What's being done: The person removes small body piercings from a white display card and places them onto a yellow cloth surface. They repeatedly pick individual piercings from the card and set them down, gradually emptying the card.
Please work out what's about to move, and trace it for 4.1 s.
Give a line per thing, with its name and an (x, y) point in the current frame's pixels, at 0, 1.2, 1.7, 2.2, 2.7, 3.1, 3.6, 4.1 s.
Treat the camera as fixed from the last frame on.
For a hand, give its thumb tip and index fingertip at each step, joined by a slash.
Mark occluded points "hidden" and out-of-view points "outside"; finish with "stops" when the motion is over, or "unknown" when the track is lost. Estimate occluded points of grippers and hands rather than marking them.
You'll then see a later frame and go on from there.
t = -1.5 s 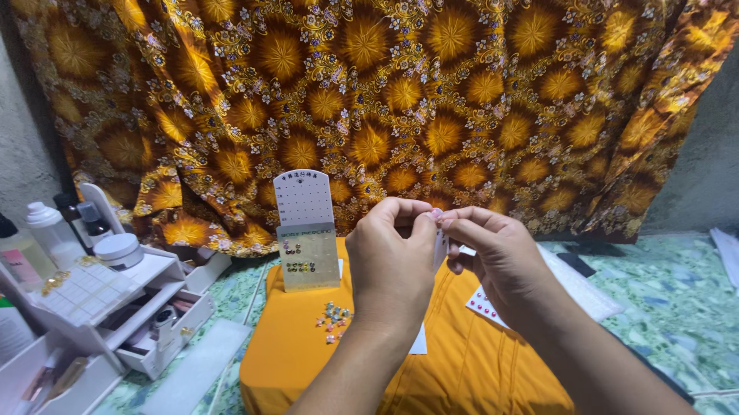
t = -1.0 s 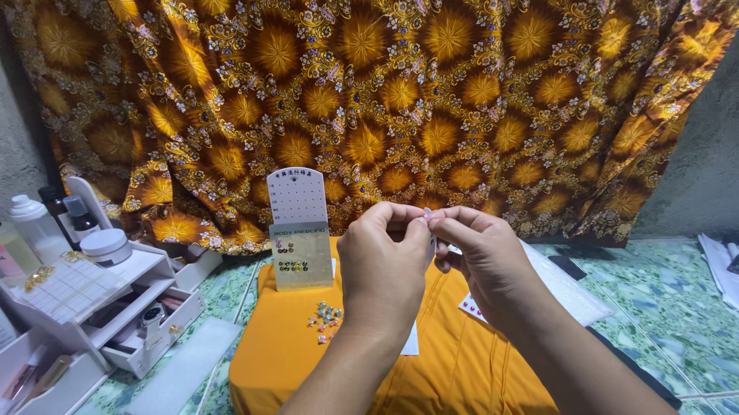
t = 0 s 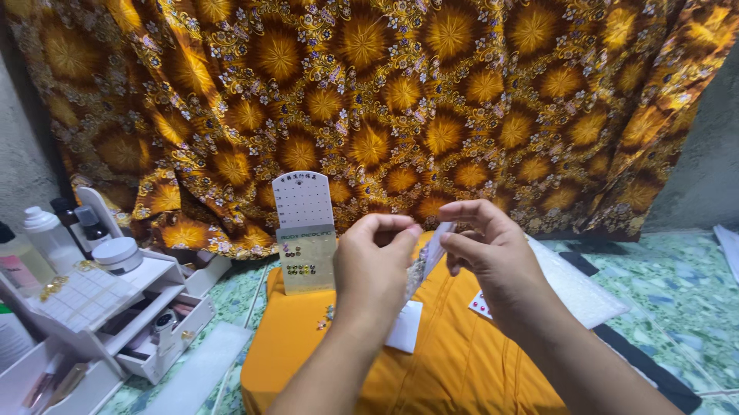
white display card full of piercings: (423, 267) (419, 291) (423, 292) (430, 294) (431, 289) (443, 290) (454, 286) (443, 304)
left hand: (414, 233)/(409, 232) (396, 256)/(391, 261) (395, 265)/(391, 260) (404, 259)/(397, 263) (408, 258)/(400, 262) (419, 256)/(410, 259) (437, 249)/(428, 251) (423, 261)/(419, 268)
right hand: (440, 236)/(441, 216) (439, 243)/(420, 245) (431, 242)/(410, 247) (480, 208)/(418, 245) (426, 252)/(410, 261) (442, 253)/(426, 259) (461, 247)/(446, 250) (440, 259)/(424, 262)

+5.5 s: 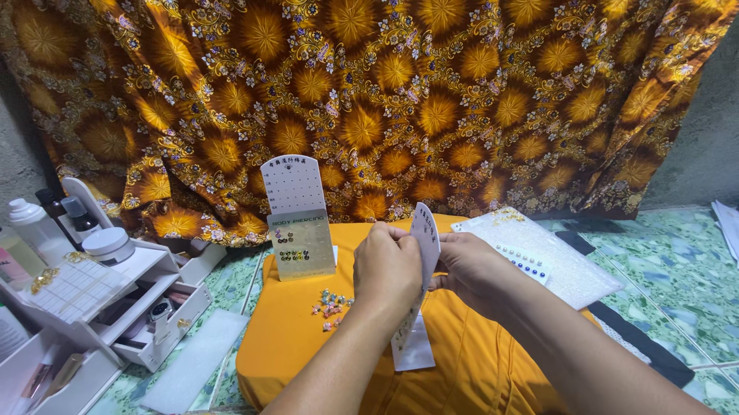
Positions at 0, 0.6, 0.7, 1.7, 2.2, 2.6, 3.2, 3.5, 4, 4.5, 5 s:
left hand: (403, 236)/(401, 243) (405, 241)/(401, 237) (405, 240)/(399, 235) (419, 195)/(415, 196) (419, 196)/(415, 196) (417, 197)/(414, 196) (417, 198)/(412, 195) (413, 202)/(412, 197) (415, 200)/(413, 198) (405, 200)/(406, 198) (406, 200)/(405, 200)
right hand: (420, 244)/(407, 252) (450, 191)/(443, 191) (448, 191)/(441, 191) (434, 199)/(425, 202) (434, 198)/(426, 201) (433, 199)/(425, 204) (433, 199)/(424, 203) (431, 198)/(424, 204) (431, 196)/(425, 199) (430, 204)/(426, 202) (428, 206)/(425, 204)

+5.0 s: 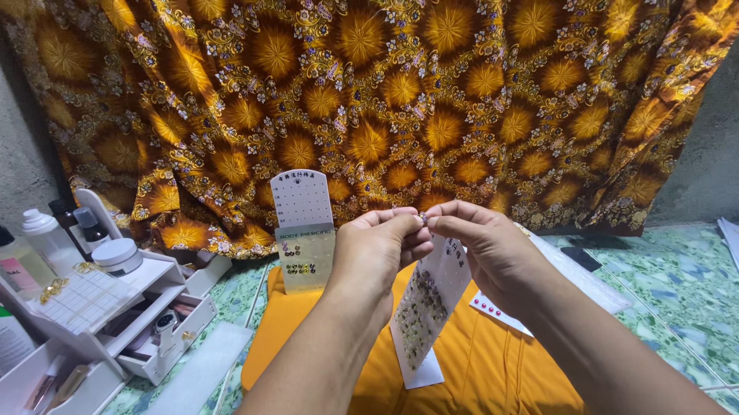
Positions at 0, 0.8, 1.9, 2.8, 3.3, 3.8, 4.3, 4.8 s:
white display card full of piercings: (428, 299) (429, 297) (425, 278) (408, 286) stops
left hand: (415, 214)/(414, 214) (317, 281)/(307, 279) (399, 251)/(405, 261) (400, 268)/(403, 274) (402, 275)/(412, 278) (398, 280)/(410, 280) (396, 276)/(403, 277) (405, 273)/(410, 279)
right hand: (437, 220)/(434, 218) (438, 217)/(433, 214) (430, 233)/(462, 181) (408, 282)/(423, 277) (408, 276)/(419, 270) (409, 278)/(426, 273) (406, 281)/(416, 273) (414, 278)/(427, 279)

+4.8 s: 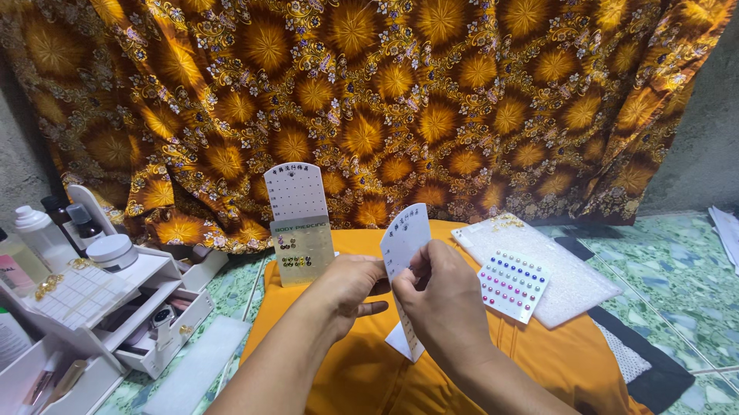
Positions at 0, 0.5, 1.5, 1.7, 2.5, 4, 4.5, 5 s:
white display card full of piercings: (404, 281) (403, 282) (419, 289) stops
left hand: (397, 267)/(403, 272) (396, 270)/(404, 274) (397, 261)/(400, 267) (384, 230)/(384, 242) (375, 201)/(382, 211) (384, 204)/(384, 219) (375, 205)/(377, 213) (379, 192)/(378, 207)
right hand: (406, 272)/(419, 272) (405, 274)/(421, 273) (380, 211)/(386, 206) (390, 210)/(389, 210) (396, 209)/(390, 207) (394, 208)/(393, 210) (396, 208)/(389, 207) (388, 212)/(392, 209)

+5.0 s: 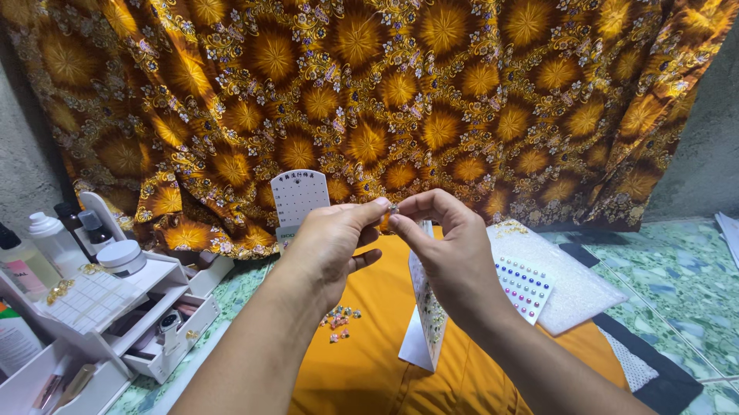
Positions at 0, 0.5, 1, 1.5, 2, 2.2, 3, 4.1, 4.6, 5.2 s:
white display card full of piercings: (427, 299) (427, 299) (427, 299) (427, 293) (433, 274) (432, 274) (431, 279) (424, 277) stops
small metal body piercing: (393, 207) (393, 208) (363, 221) hidden hidden hidden hidden hidden hidden hidden
left hand: (384, 201)/(382, 216) (389, 205)/(387, 219) (350, 221)/(353, 229) (320, 330)/(317, 346) (391, 253)/(385, 258) (420, 255)/(416, 258) (422, 249)/(411, 253) (421, 246)/(394, 254) (419, 247)/(397, 253) (421, 253)/(420, 251)
right hand: (393, 221)/(396, 218) (393, 218)/(396, 217) (386, 231)/(391, 224) (420, 234)/(413, 225) (452, 211)/(443, 228) (456, 225)/(438, 242) (444, 236)/(420, 246) (428, 260)/(421, 263) (425, 264)/(416, 266) (431, 257)/(419, 261)

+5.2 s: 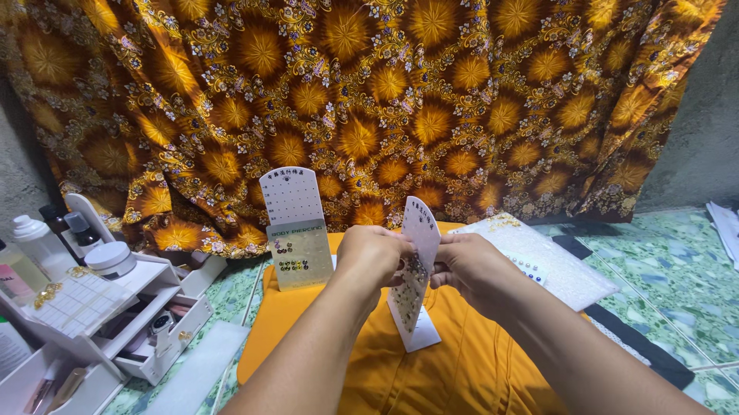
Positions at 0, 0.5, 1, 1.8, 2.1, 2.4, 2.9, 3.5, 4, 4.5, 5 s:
left hand: (411, 247)/(411, 245) (405, 242)/(391, 251) (406, 243)/(395, 251) (416, 256)/(414, 247) (412, 253)/(408, 252) (408, 249)/(401, 252) (409, 246)/(402, 252) (394, 247)/(390, 251) (399, 195)/(399, 191) (406, 196)/(406, 193) (408, 195)/(408, 190)
right hand: (422, 251)/(410, 255) (414, 250)/(409, 263) (414, 250)/(410, 267) (425, 251)/(413, 254) (421, 256)/(414, 255) (414, 255)/(408, 272) (418, 248)/(417, 267) (401, 215)/(394, 217) (427, 199)/(411, 200) stops

